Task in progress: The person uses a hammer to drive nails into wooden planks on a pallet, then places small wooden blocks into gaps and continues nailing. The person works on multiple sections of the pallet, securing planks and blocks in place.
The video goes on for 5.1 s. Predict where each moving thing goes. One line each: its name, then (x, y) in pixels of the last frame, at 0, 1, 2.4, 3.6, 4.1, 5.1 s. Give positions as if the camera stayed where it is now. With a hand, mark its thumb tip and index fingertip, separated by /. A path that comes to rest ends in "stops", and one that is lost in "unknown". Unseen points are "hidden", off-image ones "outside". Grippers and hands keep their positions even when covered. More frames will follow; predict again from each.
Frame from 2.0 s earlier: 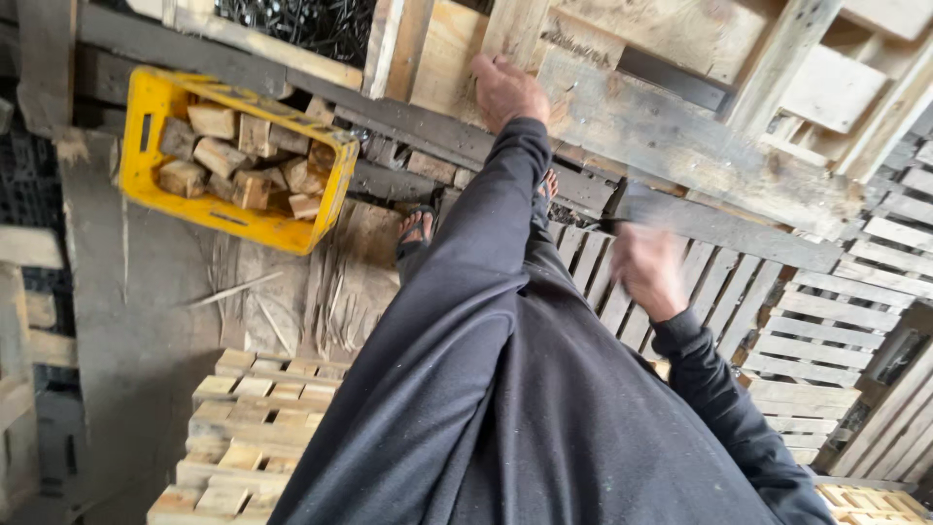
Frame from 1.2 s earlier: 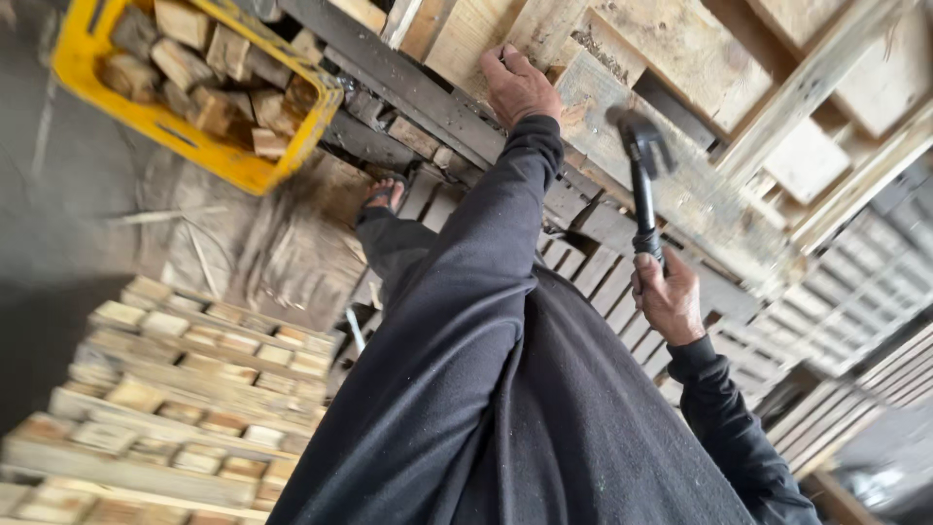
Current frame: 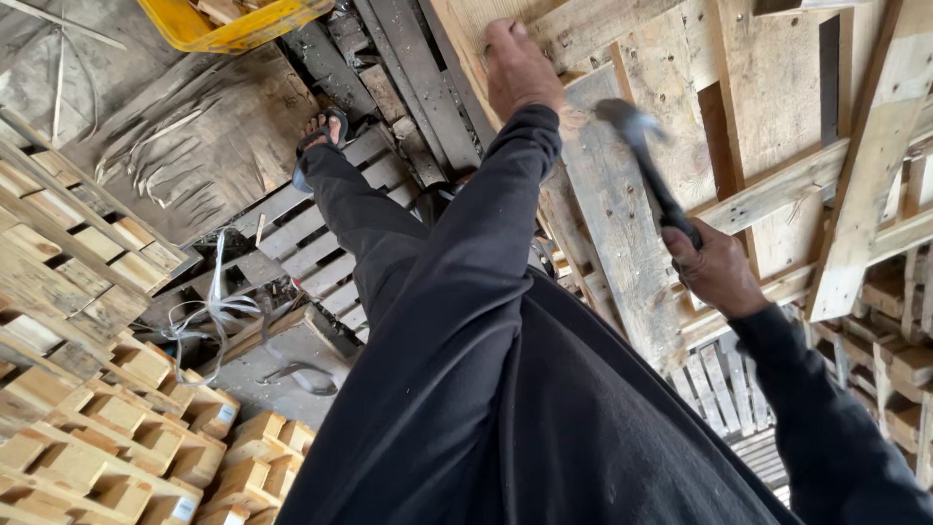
claw hammer with black handle: (652, 172) (608, 214) (617, 179) (579, 221) (683, 435) (567, 204)
grey weathered plank with attached blocks: (620, 219) (613, 253) (605, 260) (611, 247) (617, 237) (614, 251)
left hand: (516, 23)/(511, 23) (557, 129)/(578, 88) (497, 157)/(545, 109) (532, 58)/(522, 59) (533, 63)/(518, 54) (525, 57)/(515, 55)
right hand: (676, 231)/(683, 234) (574, 301)/(597, 288) (653, 246)/(660, 239) (567, 276)/(561, 279) (632, 356)/(619, 318) (551, 253)/(532, 270)

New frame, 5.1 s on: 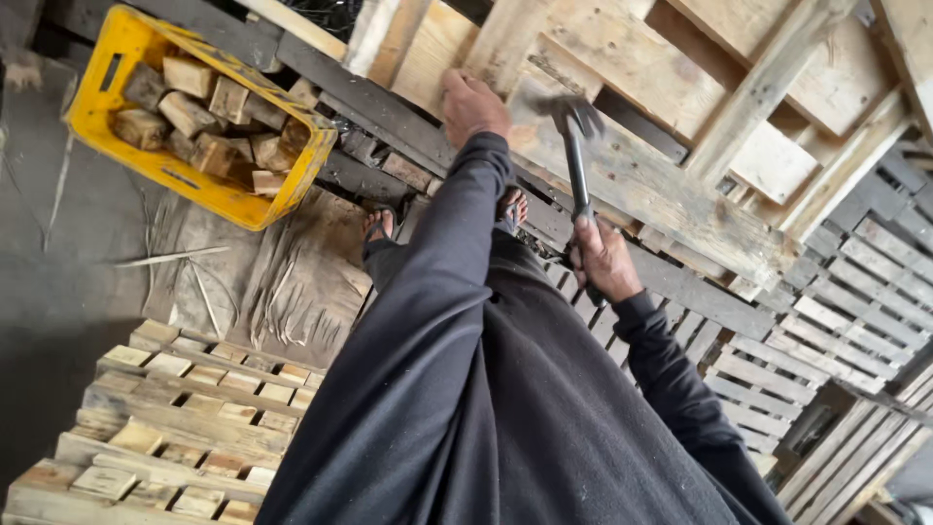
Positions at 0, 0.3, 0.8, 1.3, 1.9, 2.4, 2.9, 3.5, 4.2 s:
claw hammer with black handle: (577, 168) (627, 97) (661, 57) (661, 57) (661, 57) (661, 57) (661, 57) hidden hidden
grey weathered plank with attached blocks: (649, 182) (628, 180) (613, 173) (625, 173) (639, 163) (614, 190) (435, 230) (244, 432) (187, 457)
left hand: (470, 74)/(463, 77) (453, 72)/(442, 75) (413, 1)/(429, 13) unknown
right hand: (584, 219)/(579, 242) (645, 172)/(652, 179) (616, 113)/(625, 87) (596, 113)/(607, 99) (630, 134)/(656, 130) (590, 195)/(627, 192) (480, 219)/(462, 181) (283, 326)/(213, 364) (192, 435)/(210, 425)

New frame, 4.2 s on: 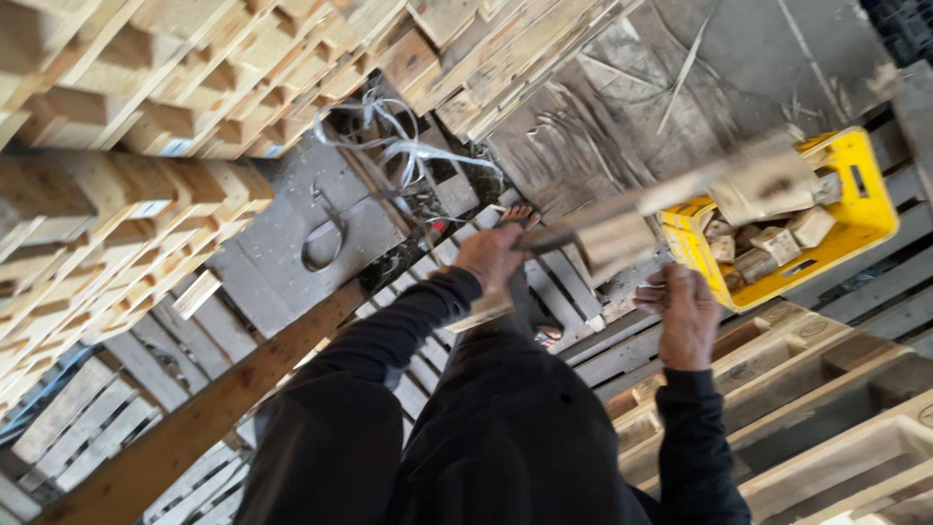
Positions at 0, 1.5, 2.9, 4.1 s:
grey weathered plank with attached blocks: (641, 219) outside (493, 11) hidden
left hand: (527, 251)/(520, 237) (351, 52)/(354, 57) (345, 8)/(364, 26) (608, 346)/(609, 343)
right hand: (683, 272)/(664, 271) outside (502, 162)/(517, 159) (630, 371)/(631, 360)

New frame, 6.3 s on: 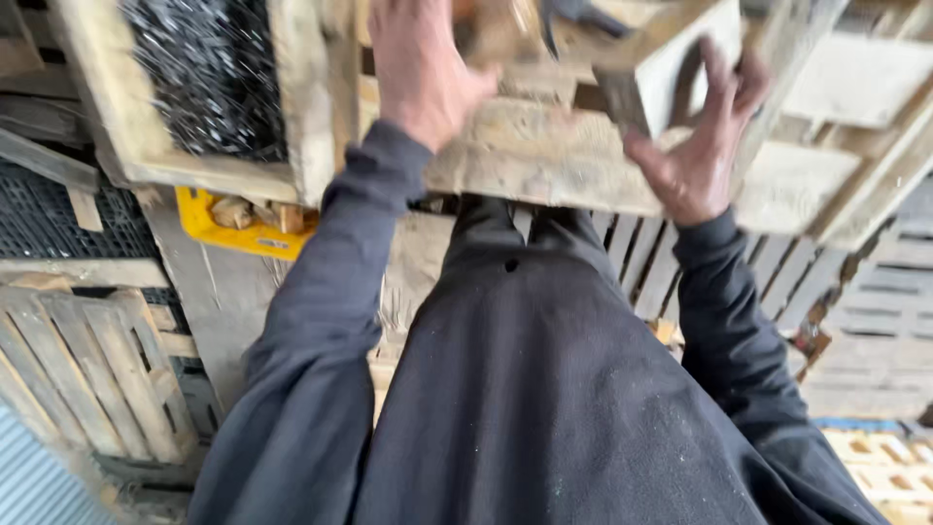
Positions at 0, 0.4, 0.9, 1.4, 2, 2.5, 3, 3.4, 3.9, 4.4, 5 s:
orange-streaked wooden block: (499, 29) (562, 164) (554, 171) (540, 183) (534, 161) (538, 153) (541, 145) (530, 147) (514, 151) (492, 154) (489, 161)
grey stamped wooden block: (671, 66) (622, 176) (614, 169) (609, 164) (607, 162) (608, 173) (604, 172) (601, 171) (598, 169) (571, 163) (574, 172)
rough yellowish wooden block: hidden hidden hidden hidden hidden hidden hidden outside (704, 169) (642, 160) (632, 166)
left hand: (489, 83)/outside (541, 192)/(565, 122) (529, 197)/(555, 128) (546, 170)/(496, 70) (527, 192)/(514, 130) (573, 205)/(584, 98) (585, 195)/(605, 144) (582, 193)/(610, 139) (559, 197)/(583, 129) (533, 191)/(552, 118) (548, 217)/(558, 111)
right hand: (623, 133)/(706, 53) (631, 206)/(658, 144) (610, 192)/(641, 144) (610, 188)/(637, 139) (605, 187)/(633, 135) (599, 154)/(640, 57) outside (647, 34)/outside (665, 219)/(744, 140) (644, 192)/(658, 134) (623, 197)/(628, 136)

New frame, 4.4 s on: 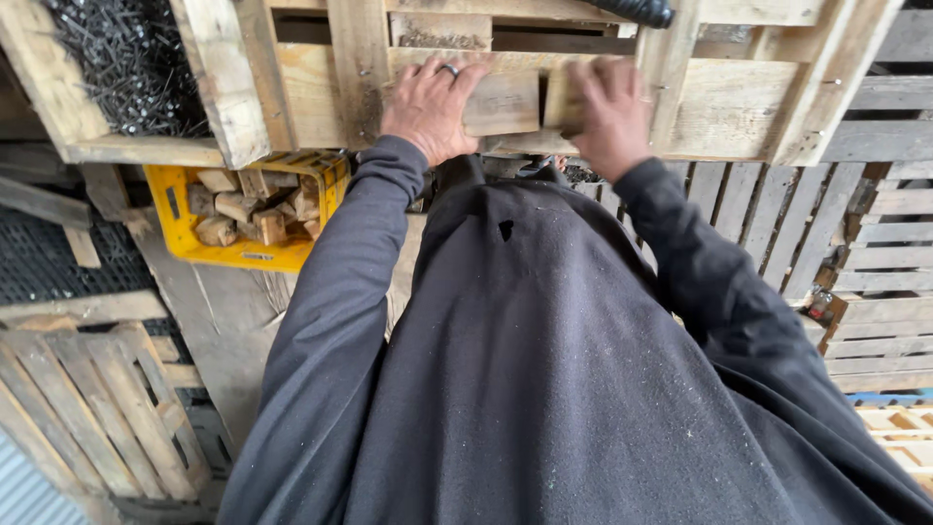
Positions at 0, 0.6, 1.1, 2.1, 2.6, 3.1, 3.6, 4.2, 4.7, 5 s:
orange-streaked wooden block: (426, 108) (421, 112) (418, 112) (428, 108) (418, 96) (413, 89) (465, 61) (726, 142) (748, 133) (749, 127)
grey stamped wooden block: (501, 104) (501, 107) (496, 107) (496, 107) (496, 107) (496, 107) (496, 107) (496, 107) (485, 103) (472, 98)
rough yellowish wooden block: (580, 99) (570, 105) (563, 103) (569, 106) (564, 94) (561, 94) (563, 101) stops
left hand: (475, 144)/(479, 64) (491, 166)/(479, 52) (383, 93)/(347, 39) (416, 147)/(411, 72) (411, 135)/(400, 51) (406, 131)/(390, 50) (470, 116)/(411, 30) (686, 157)/(738, 86) (489, 118)/(490, 25) (445, 125)/(455, 49)
right hand: (588, 132)/(582, 62) (567, 140)/(554, 69) (559, 139)/(552, 67) (567, 142)/(559, 73) (560, 129)/(553, 57) (554, 126)/(549, 52) (542, 138)/(548, 69) (676, 252)/(720, 229) (730, 157)/(750, 106) (753, 157)/(754, 114)

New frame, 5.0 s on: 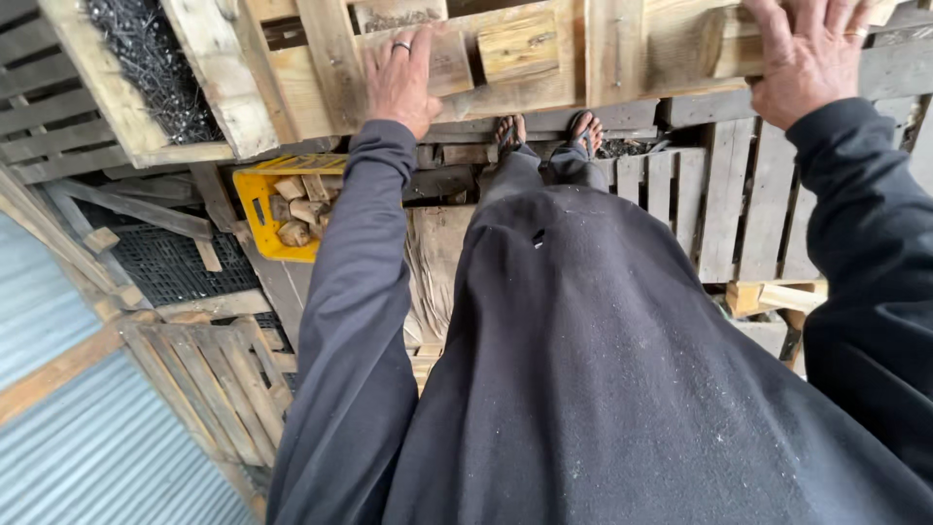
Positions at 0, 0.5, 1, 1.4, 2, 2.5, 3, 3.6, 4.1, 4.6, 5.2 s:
grey stamped wooden block: (434, 64) (391, 90) (388, 83) (387, 87) (387, 87) (387, 87) (387, 87) hidden hidden hidden hidden
rough yellowish wooden block: (518, 48) (518, 48) (560, 66) (547, 56) (570, 48) (576, 45) (570, 40) (561, 33) hidden hidden hidden
pale wooden plank: hidden hidden hidden hidden outside outside (544, 16) (507, 99) (551, 83) (557, 49) (563, 59)
left hand: (426, 99)/(419, 22) (384, 116)/(386, 49) (406, 115)/(382, 38) (580, 14)/outside (608, 6)/outside (638, 12)/outside (442, 1)/outside (421, 109)/(436, 78) (443, 120)/(456, 116) (594, 106)/(562, 73) (694, 90)/outside
right hand: (775, 77)/(759, 24) (547, 104)/(538, 12) (586, 96)/(567, 31) outside outside outside (574, 93)/outside (770, 111)/(795, 92) (804, 63)/(828, 22) (772, 98)/(816, 29) (708, 86)/(763, 6)

